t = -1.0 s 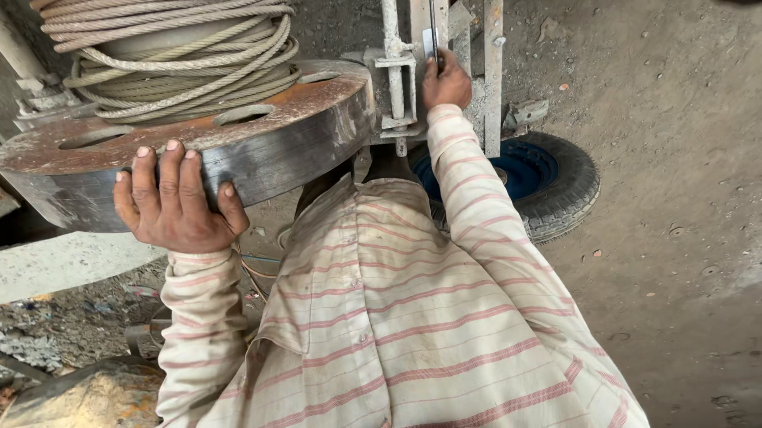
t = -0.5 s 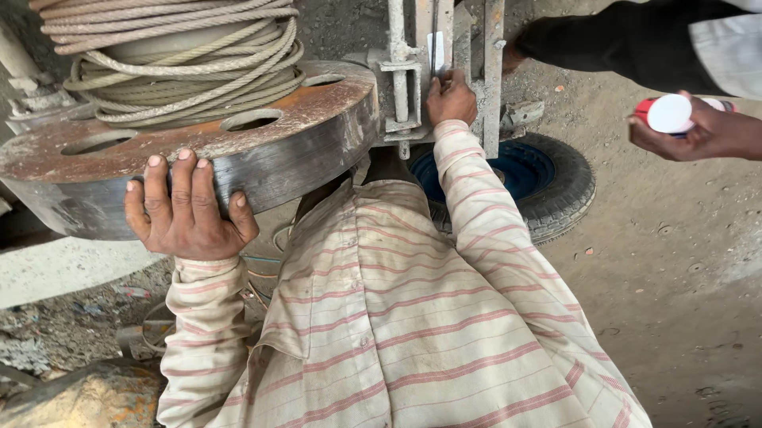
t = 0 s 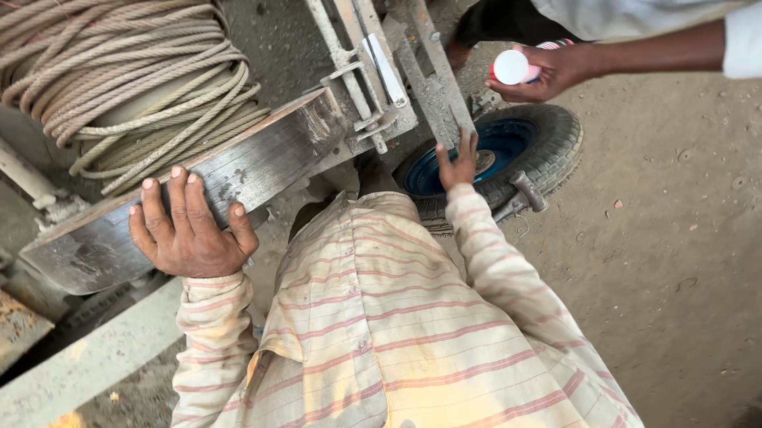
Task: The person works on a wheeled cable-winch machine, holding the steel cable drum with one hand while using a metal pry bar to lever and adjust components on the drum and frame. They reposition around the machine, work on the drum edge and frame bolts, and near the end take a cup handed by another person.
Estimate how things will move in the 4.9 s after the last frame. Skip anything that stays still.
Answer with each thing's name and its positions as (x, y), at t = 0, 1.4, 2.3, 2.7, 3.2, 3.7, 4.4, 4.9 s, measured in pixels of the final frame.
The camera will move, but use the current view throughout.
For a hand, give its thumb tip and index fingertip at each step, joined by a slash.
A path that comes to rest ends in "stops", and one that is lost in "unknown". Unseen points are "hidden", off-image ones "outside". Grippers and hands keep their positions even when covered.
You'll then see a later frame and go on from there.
small paper cup: (511, 68) (511, 68) (489, 102) (475, 77) (463, 66) (460, 73) (458, 83) (459, 93)
left hand: (229, 204)/(195, 177) (189, 315)/(184, 293) (192, 302)/(161, 291) (110, 261)/(52, 235) (120, 241)/(70, 205) stops
right hand: (435, 141)/(463, 119) (493, 117)/(559, 111) (476, 130)/(511, 123) (457, 101)/(493, 83) (441, 81)/(475, 63) (437, 81)/(470, 65) (434, 83)/(467, 67) (432, 85)/(467, 70)

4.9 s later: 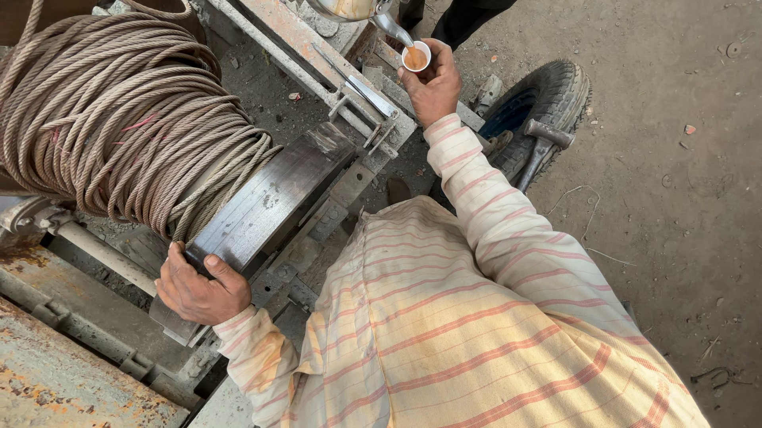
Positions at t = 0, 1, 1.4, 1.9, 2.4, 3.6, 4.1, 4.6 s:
small paper cup: (416, 57) (417, 68) (419, 84) (405, 162) (365, 192) (350, 187) stops
left hand: (207, 255)/(175, 244) (208, 254)/(175, 244) (209, 254)/(175, 242) (214, 258)/(180, 244) (216, 259)/(182, 242) (222, 248)/(179, 238) (221, 240)/(183, 232) (379, 320)/(358, 297)
right hand: (399, 70)/(419, 44) (400, 82)/(421, 58) (403, 96)/(423, 73) (396, 170)/(406, 150) (366, 198)/(363, 181) unknown

